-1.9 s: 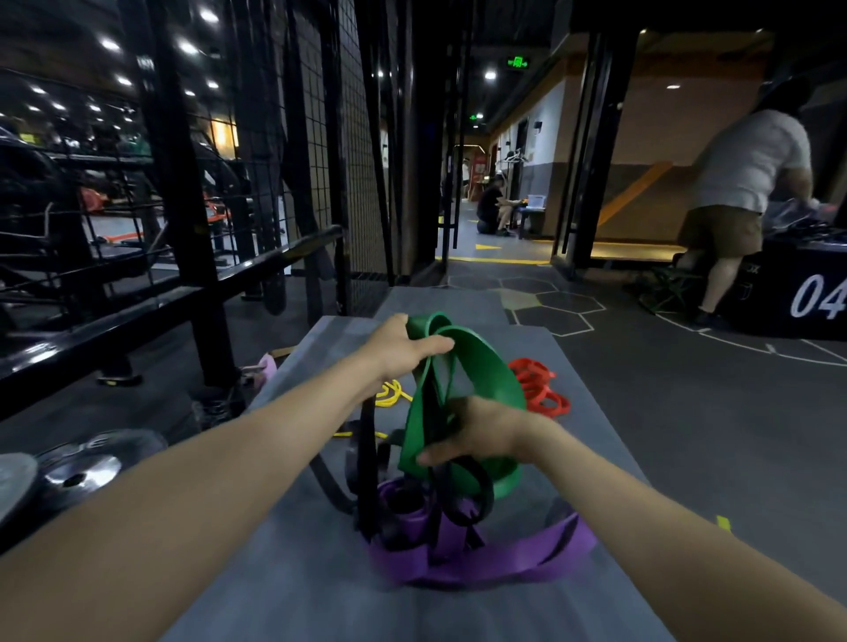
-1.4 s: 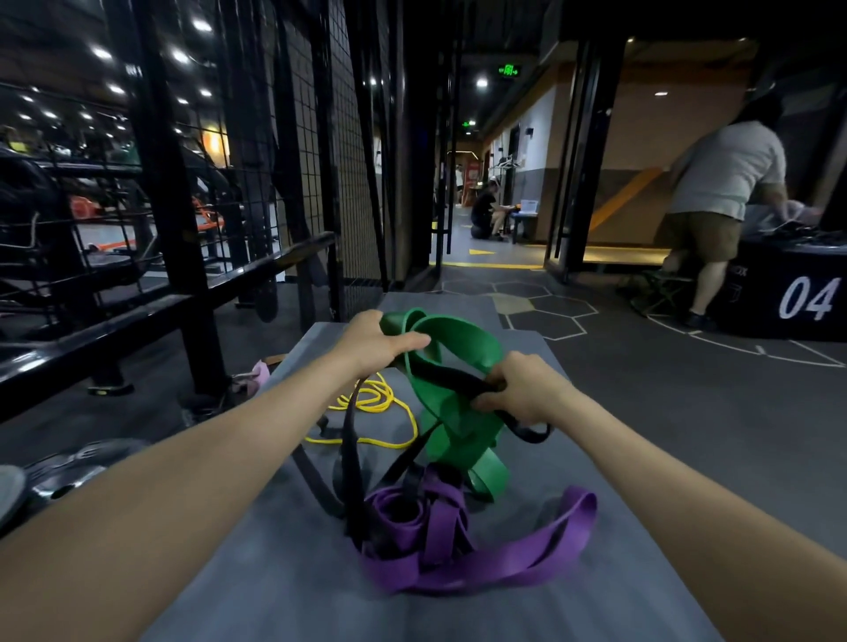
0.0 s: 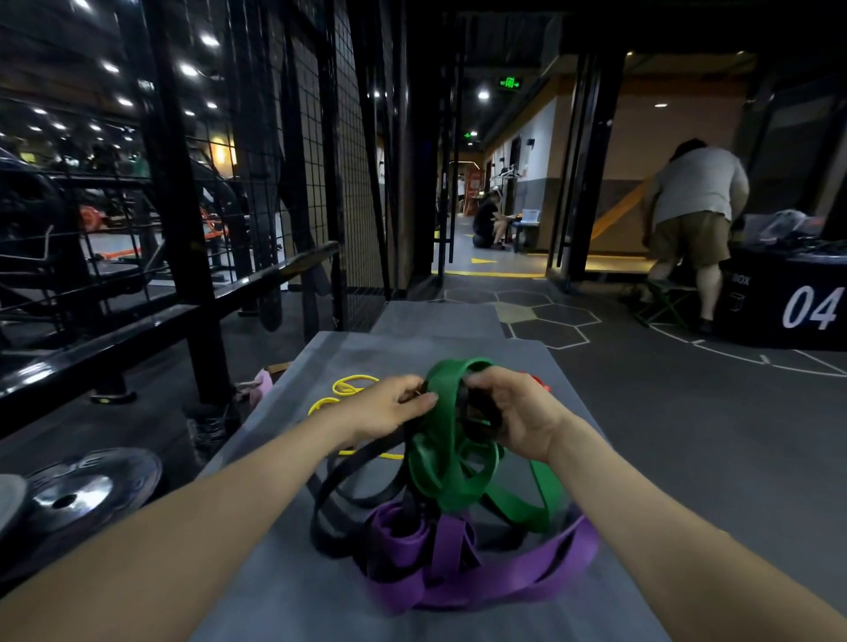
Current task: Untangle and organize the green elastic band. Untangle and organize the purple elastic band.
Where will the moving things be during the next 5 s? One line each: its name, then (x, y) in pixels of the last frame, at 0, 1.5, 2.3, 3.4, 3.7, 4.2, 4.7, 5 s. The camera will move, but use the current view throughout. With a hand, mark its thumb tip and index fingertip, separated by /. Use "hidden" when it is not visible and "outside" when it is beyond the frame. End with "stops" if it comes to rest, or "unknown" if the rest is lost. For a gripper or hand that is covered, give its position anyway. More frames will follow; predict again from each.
green elastic band: (458, 443) (498, 445) (512, 430) (548, 455) stops
left hand: (435, 399)/(441, 405) (437, 441)/(436, 423) (491, 423)/(459, 405) (520, 466)/(506, 430) (492, 458)/(481, 427) (384, 510)/(381, 479) (337, 538)/(334, 522) (334, 542)/(358, 471)
right hand: (463, 378)/(446, 392) (587, 402)/(592, 398) (540, 448)/(530, 424) (537, 415)/(529, 409) (551, 429)/(544, 406) (427, 489)/(436, 460) (400, 522)/(408, 499) (403, 505)/(406, 485)

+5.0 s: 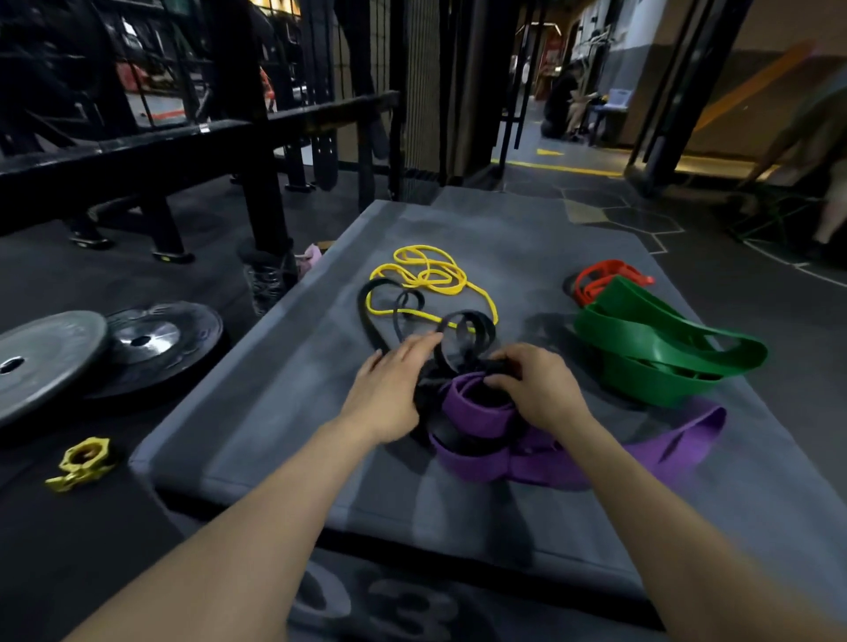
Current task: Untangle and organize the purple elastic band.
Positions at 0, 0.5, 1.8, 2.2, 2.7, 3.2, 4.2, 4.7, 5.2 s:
purple elastic band: (523, 439) (527, 428) (569, 410) (563, 452) (575, 459) (579, 429) (585, 441) (592, 440) (599, 414)
black elastic band: (426, 342) (427, 351) (399, 361) (399, 361) (399, 361) (410, 350) (407, 356) (407, 353) (420, 349)
left hand: (407, 400)/(435, 332) (403, 380)/(402, 366) (508, 432)/(512, 339) (489, 458)/(532, 378) (530, 450)/(556, 397) (383, 313)/(361, 295) (470, 374)/(486, 350) (502, 379)/(494, 384) (534, 375)/(533, 316)
right hand: (486, 374)/(488, 355) (532, 334)/(542, 334) (540, 457)/(544, 406) (570, 430)/(552, 390) (539, 407)/(537, 395) (683, 359)/(675, 358) (525, 445)/(521, 399) (527, 432)/(535, 402) (554, 284)/(578, 280)

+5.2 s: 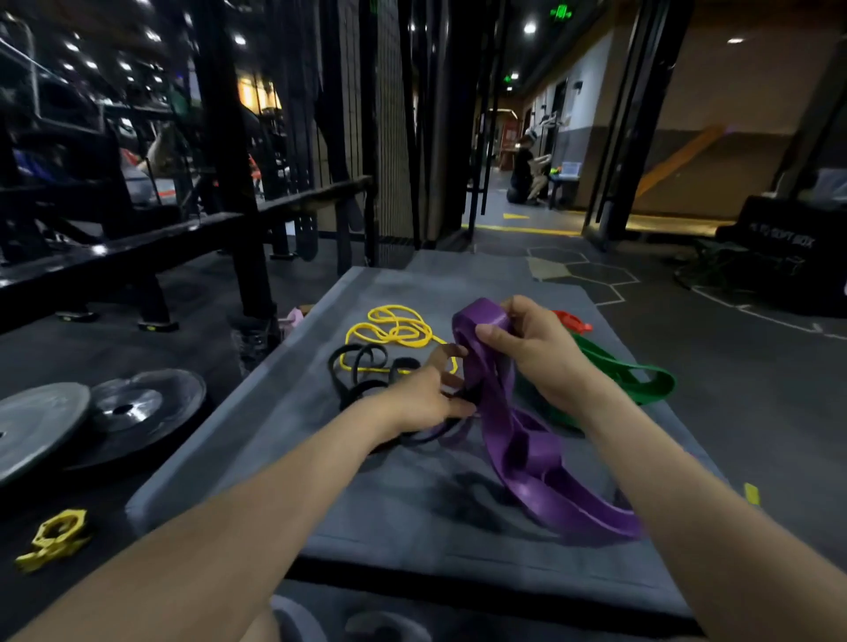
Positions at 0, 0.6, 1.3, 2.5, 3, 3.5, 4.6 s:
purple elastic band: (516, 430) (530, 382) (532, 478) (489, 436) (507, 449) (483, 436) (494, 436)
black elastic band: (381, 390) (363, 366) (368, 407) (348, 416) (358, 420) (357, 424) (353, 407)
left hand: (473, 406)/(470, 358) (334, 275)/(348, 291) (388, 383)/(386, 373) (392, 390)/(396, 367) (395, 416)/(389, 374) (414, 438)/(395, 386) (359, 425)/(351, 399)
right hand: (476, 332)/(490, 329) (573, 239)/(588, 245) (535, 388)/(531, 385) (455, 383)/(453, 359) (437, 422)/(431, 388) (435, 368)/(418, 355) (437, 408)/(421, 392)

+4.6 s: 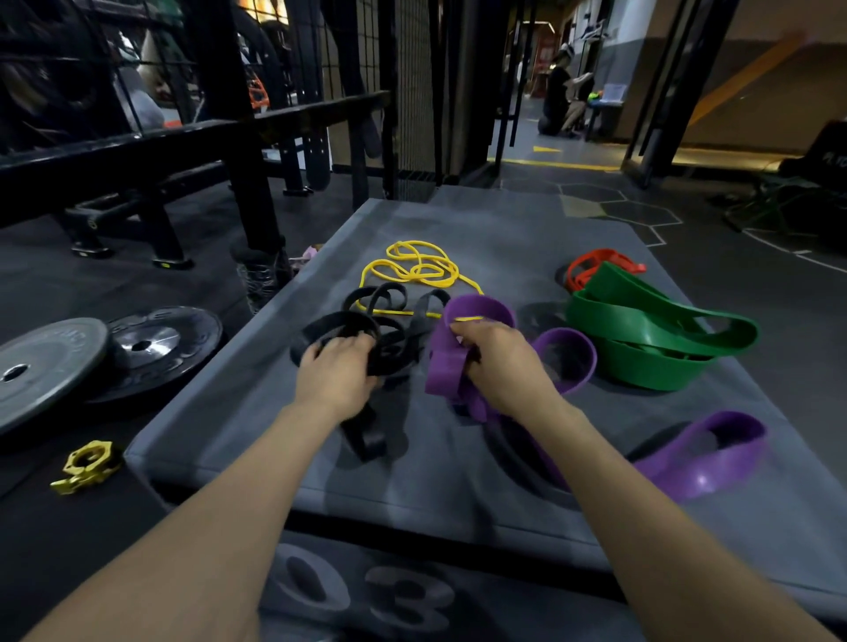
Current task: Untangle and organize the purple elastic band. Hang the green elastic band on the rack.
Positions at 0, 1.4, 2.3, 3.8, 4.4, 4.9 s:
green elastic band: (651, 328) (651, 328) (651, 328) (633, 321) (735, 149) outside
purple elastic band: (536, 390) (535, 401) (493, 394) (553, 377) stops
black elastic band: (371, 351) (327, 339) stops
left hand: (378, 372)/(368, 342) (503, 389)/(492, 352) (460, 380)/(460, 364) (600, 316)/(592, 306) (683, 107)/(668, 112) outside
right hand: (469, 356)/(450, 337) (538, 457)/(539, 399) (538, 413)/(502, 382) (641, 385)/(632, 313) (787, 153)/(775, 136) outside

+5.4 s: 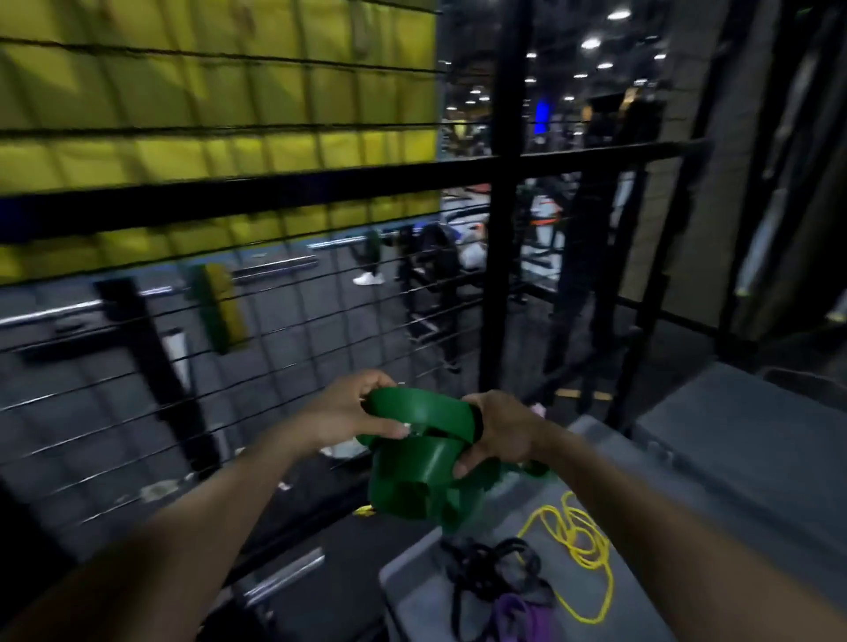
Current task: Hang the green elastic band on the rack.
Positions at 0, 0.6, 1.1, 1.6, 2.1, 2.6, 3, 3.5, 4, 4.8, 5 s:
green elastic band: (423, 453) (194, 476) (148, 388) (129, 345) (68, 267) outside outside outside outside outside outside
left hand: (411, 438)/(403, 401) (193, 317)/(192, 320) (109, 255)/(118, 270) (69, 274)/(55, 238) outside outside outside outside outside outside outside
right hand: (462, 480)/(457, 440) (247, 368)/(256, 383) (177, 286)/(196, 313) (154, 229)/(155, 229) (13, 154)/outside outside outside outside outside outside outside

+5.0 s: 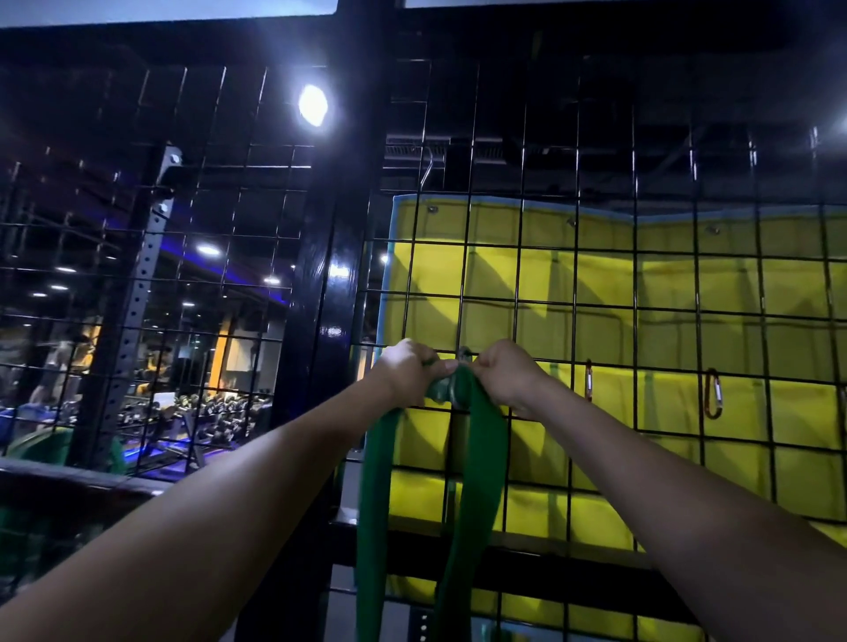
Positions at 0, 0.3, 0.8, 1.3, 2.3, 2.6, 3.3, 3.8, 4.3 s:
green elastic band: (430, 483) (430, 482) (434, 489) (440, 486) (452, 510) (456, 520) (449, 508) (449, 540) outside
left hand: (458, 359)/(443, 379) (453, 371)/(450, 386) (443, 375)/(450, 380) (455, 376)/(456, 391) (445, 392)/(446, 415) (457, 391)/(461, 405) (446, 388)/(447, 381) (446, 427)/(451, 376) (448, 589)/(434, 500)
right hand: (460, 362)/(471, 385) (454, 362)/(475, 387) (452, 362)/(468, 384) (452, 361)/(466, 388) (457, 360)/(472, 384) (474, 398)/(475, 397) (473, 390)/(480, 385) (495, 422)/(489, 382) (515, 629)/(510, 560)

